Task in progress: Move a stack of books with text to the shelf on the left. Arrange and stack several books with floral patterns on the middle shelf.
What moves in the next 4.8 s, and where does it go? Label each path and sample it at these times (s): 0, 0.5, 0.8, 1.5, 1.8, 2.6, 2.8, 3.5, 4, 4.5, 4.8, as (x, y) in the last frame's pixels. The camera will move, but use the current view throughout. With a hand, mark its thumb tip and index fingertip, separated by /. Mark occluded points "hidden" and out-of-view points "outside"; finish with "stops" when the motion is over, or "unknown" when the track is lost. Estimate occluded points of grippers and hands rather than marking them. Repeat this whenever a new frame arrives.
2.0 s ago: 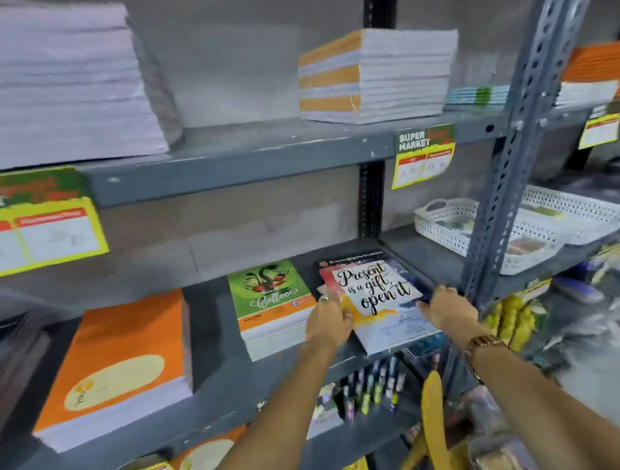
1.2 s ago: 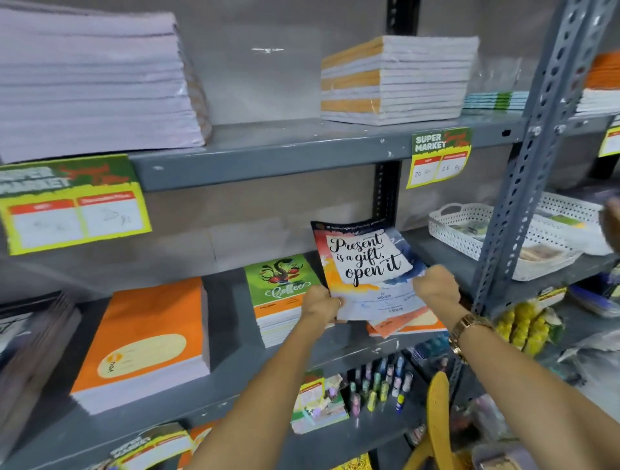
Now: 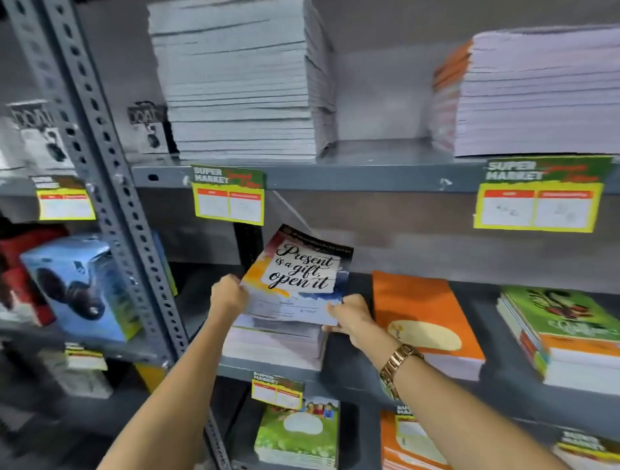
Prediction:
"Present is a gift, open it" books: (298, 276) (284, 293) (289, 295) (304, 283) stops
left hand: (234, 289)/(236, 296) (224, 309)/(222, 306) (276, 287)/(272, 281) (535, 285)/(528, 266) outside outside outside (573, 434)/(572, 394) outside outside outside
right hand: (325, 309)/(327, 306) (319, 315)/(322, 319) (363, 295)/(367, 285) outside outside outside outside outside outside outside outside

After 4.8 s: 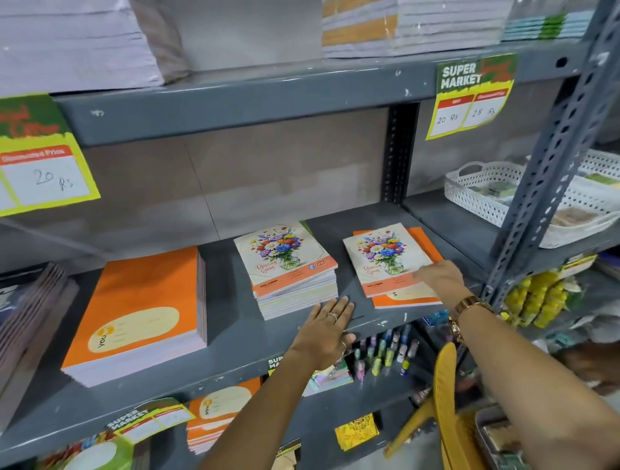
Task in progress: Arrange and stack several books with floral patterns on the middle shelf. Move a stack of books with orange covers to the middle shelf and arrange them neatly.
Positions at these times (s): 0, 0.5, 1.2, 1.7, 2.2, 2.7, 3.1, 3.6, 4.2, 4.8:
floral cover notebook: (388, 257) (347, 215) (281, 252) stops
thin bunch of orange notebooks: (423, 257) (423, 257) (423, 257) (402, 264) (403, 264) (408, 238) (364, 216) (216, 245) (135, 294) (133, 298)
left hand: (352, 332)/(351, 299) (322, 347)/(323, 313) (295, 360)/(296, 325) (341, 335)/(334, 305) (383, 303)/(370, 287) (384, 284)/(382, 274) (322, 259)/(323, 250) (162, 304)/(161, 291) (61, 352)/(68, 344) (70, 345)/(79, 330)
right hand: (412, 276)/(428, 278) (384, 226)/(390, 223) (317, 251)/(343, 248) (412, 270)/(430, 272) (440, 283)/(452, 292) (463, 248)/(456, 247) (418, 237)/(411, 231) (260, 262)/(257, 260) (183, 310)/(183, 307) (179, 312)/(178, 303)

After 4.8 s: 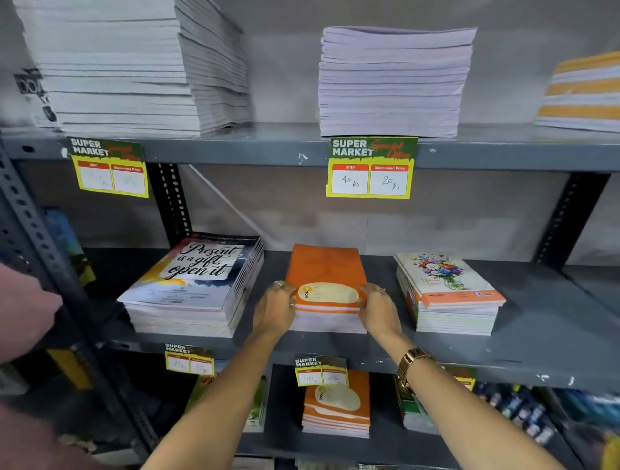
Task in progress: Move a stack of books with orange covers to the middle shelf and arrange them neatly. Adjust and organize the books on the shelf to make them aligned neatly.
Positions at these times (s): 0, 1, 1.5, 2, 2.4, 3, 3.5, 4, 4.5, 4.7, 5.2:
left hand: (291, 294)/(293, 286) (296, 308)/(297, 285) (294, 310)/(295, 288) (295, 310)/(293, 290) (355, 301)/(347, 274) (439, 304)/(435, 280) (429, 299)/(432, 278) (428, 300)/(433, 279) (422, 303)/(430, 276) (420, 305)/(430, 275) (430, 309)/(415, 268)
right hand: (360, 297)/(357, 291) (345, 311)/(344, 289) (353, 320)/(343, 292) (353, 313)/(353, 289) (441, 301)/(446, 276) (478, 303)/(480, 280) (473, 302)/(472, 283) (475, 302)/(471, 283) (478, 304)/(469, 283) (479, 307)/(469, 284) (474, 293)/(471, 275)

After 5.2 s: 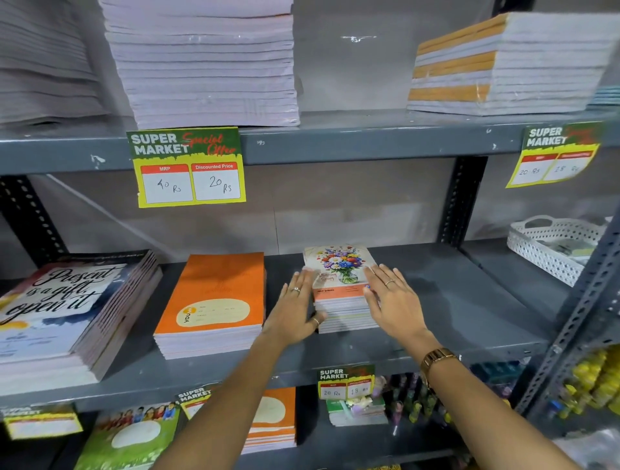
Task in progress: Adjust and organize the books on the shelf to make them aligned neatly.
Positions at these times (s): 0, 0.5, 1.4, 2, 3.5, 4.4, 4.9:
left hand: (327, 310)/(311, 267) (299, 301)/(287, 276) (315, 278)/(334, 283) (275, 266)/(263, 247) (15, 352)/(15, 320) (1, 356)/(19, 320) (22, 353)/(19, 319)
right hand: (367, 287)/(366, 268) (349, 277)/(350, 262) (372, 270)/(375, 280) (337, 265)/(344, 243) (32, 350)/(53, 318) (42, 351)/(57, 318) (40, 353)/(56, 318)

